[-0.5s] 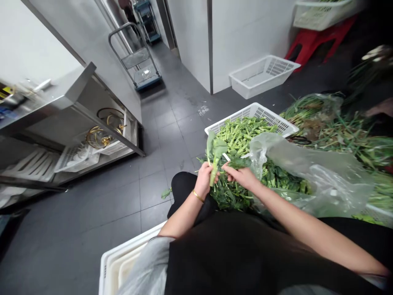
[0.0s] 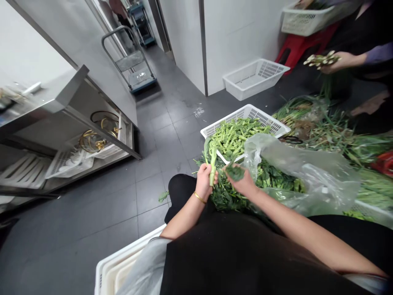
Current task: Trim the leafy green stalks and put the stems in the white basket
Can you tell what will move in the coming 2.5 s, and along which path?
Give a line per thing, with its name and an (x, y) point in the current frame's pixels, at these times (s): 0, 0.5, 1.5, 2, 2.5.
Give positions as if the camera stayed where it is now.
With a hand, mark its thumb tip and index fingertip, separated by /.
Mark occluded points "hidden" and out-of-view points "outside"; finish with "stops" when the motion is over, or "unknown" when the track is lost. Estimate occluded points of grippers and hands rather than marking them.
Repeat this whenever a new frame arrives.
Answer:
leafy green stalk: (213, 162) (207, 162) (203, 165) (212, 166) (221, 176)
left hand: (214, 164)/(211, 170) (208, 164)/(213, 169) (199, 161)/(205, 170) (213, 163)/(218, 171) (223, 175)/(227, 183)

